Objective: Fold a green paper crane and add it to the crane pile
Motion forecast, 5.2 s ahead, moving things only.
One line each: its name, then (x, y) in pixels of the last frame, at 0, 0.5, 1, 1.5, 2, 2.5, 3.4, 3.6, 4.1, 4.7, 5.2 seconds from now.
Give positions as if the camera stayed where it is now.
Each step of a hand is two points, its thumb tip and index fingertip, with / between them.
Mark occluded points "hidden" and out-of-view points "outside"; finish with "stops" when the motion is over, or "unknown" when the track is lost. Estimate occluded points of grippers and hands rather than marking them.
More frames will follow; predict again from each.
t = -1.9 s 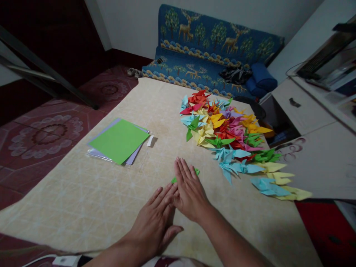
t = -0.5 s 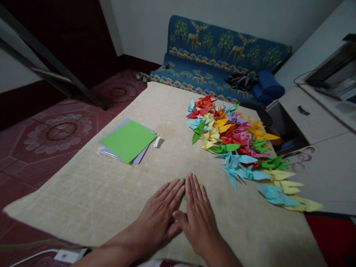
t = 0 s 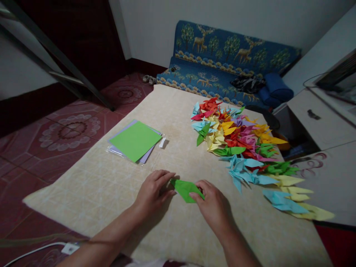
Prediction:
partly folded green paper crane: (186, 191) (184, 201) (185, 198) (185, 201) (185, 200) (184, 201) (183, 201) (182, 200) (182, 199) (183, 200) (185, 198)
left hand: (175, 189)/(177, 174) (186, 186)/(186, 190) (185, 187)/(189, 187) (185, 187)/(188, 193) (185, 188)/(184, 191) (181, 190)/(178, 179) (182, 187)/(180, 193) (181, 186)/(180, 192) (181, 184)/(178, 191) (182, 183)/(175, 189) (181, 183)/(176, 166)
right hand: (194, 192)/(194, 189) (187, 190)/(189, 187) (189, 186)/(190, 188) (189, 186)/(191, 192) (189, 187)/(190, 191) (188, 188)/(190, 194) (187, 188)/(189, 195) (187, 188)/(188, 195) (186, 184)/(187, 192) (185, 183)/(189, 187) (185, 182)/(188, 180)

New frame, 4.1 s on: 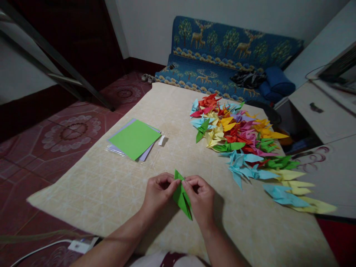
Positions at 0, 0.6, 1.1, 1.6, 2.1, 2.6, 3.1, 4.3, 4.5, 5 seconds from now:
partly folded green paper crane: (182, 195) (183, 196) (185, 194) (186, 193) (188, 185) (181, 184) (181, 185) (183, 184) stops
left hand: (181, 180)/(178, 188) (181, 180)/(175, 185) (181, 180)/(175, 163) (180, 180)/(176, 186) (173, 183)/(169, 189) (167, 179)/(164, 185) (156, 182)/(157, 185) (179, 190)/(181, 191) (178, 188)/(180, 190) (178, 186)/(179, 189)
right hand: (185, 181)/(187, 188) (184, 179)/(188, 183) (184, 179)/(188, 177) (184, 177)/(186, 177) (150, 212)/(172, 170) (166, 210)/(182, 173) (178, 206)/(189, 175) (188, 190)/(187, 194) stops

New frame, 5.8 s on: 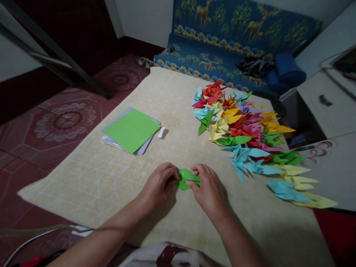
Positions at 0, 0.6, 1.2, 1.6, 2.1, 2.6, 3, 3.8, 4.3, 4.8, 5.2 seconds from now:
partly folded green paper crane: (186, 179) (183, 181) (188, 170) (185, 171) (188, 170) (190, 182) stops
left hand: (172, 180)/(178, 181) (172, 176)/(162, 160) (169, 184)/(158, 164) (176, 173)/(177, 169) (185, 186)/(188, 175) (178, 193)/(188, 190) (182, 191)/(187, 186) (183, 184)/(186, 186) (182, 183)/(185, 185) (181, 184)/(185, 185) (175, 185)/(183, 188)
right hand: (190, 182)/(192, 173) (190, 182)/(194, 187) (188, 185)/(190, 187) (192, 173)/(192, 181) (192, 154)/(194, 148) (199, 191)/(202, 178) (192, 191)/(187, 188) (190, 187)/(191, 188) (191, 184)/(192, 188) (191, 184)/(193, 188) (195, 185)/(196, 174)

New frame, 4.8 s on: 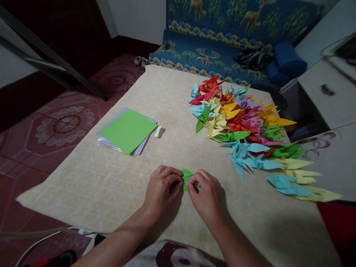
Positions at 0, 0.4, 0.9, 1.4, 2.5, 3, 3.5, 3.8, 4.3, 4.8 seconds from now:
left hand: (179, 182)/(183, 183) (173, 184)/(182, 187) (184, 188)/(182, 172) (185, 184)/(184, 185) (180, 200)/(186, 196) (181, 198)/(184, 195) (180, 192)/(182, 194) (181, 190)/(181, 192) (177, 189)/(184, 191) (178, 186)/(183, 178)
right hand: (190, 182)/(191, 186) (193, 183)/(194, 173) (195, 185)/(196, 183) (194, 188)/(192, 188) (192, 197)/(187, 196) (190, 196)/(186, 195) (192, 191)/(190, 195) (192, 190)/(191, 194) (193, 189)/(194, 187) (192, 184)/(194, 184)

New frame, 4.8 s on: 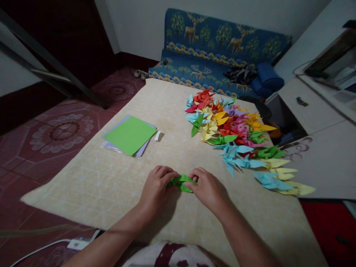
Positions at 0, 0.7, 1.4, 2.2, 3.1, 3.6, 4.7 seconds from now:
partly folded green paper crane: (183, 182) (181, 180) (182, 185) (180, 184) (180, 184) (180, 184) (177, 187)
left hand: (176, 184)/(181, 177) (180, 175)/(177, 173) (177, 187)/(183, 186) (174, 193)/(178, 193) (174, 192)/(177, 194) (174, 190)/(176, 192) (166, 183)/(167, 173)
right hand: (188, 183)/(191, 182) (184, 184)/(188, 187) (186, 194)/(180, 191) (184, 190)/(182, 191) (184, 191)/(181, 194) (187, 188)/(185, 191) (184, 189)/(190, 190)

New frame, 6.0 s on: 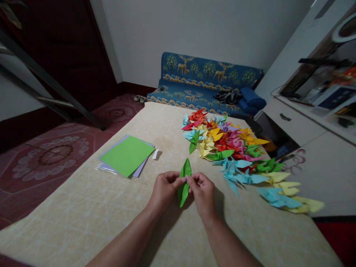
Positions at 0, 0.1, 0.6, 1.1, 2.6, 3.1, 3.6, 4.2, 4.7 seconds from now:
partly folded green paper crane: (184, 182) (184, 183) (185, 181) (185, 180) (184, 176) (183, 174) (183, 172) (185, 171) (187, 169)
left hand: (189, 179)/(187, 178) (189, 179)/(185, 177) (186, 176)/(182, 167) (187, 177)/(185, 177) (186, 174)/(184, 173) (184, 173)/(183, 171) (183, 172)/(183, 170) (185, 176)/(184, 176) (182, 180)/(189, 172)
right hand: (187, 176)/(189, 182) (187, 176)/(189, 181) (188, 176)/(191, 169) (187, 177)/(190, 169) (187, 176)/(189, 172) (186, 176)/(190, 173) (185, 176)/(187, 179) stops

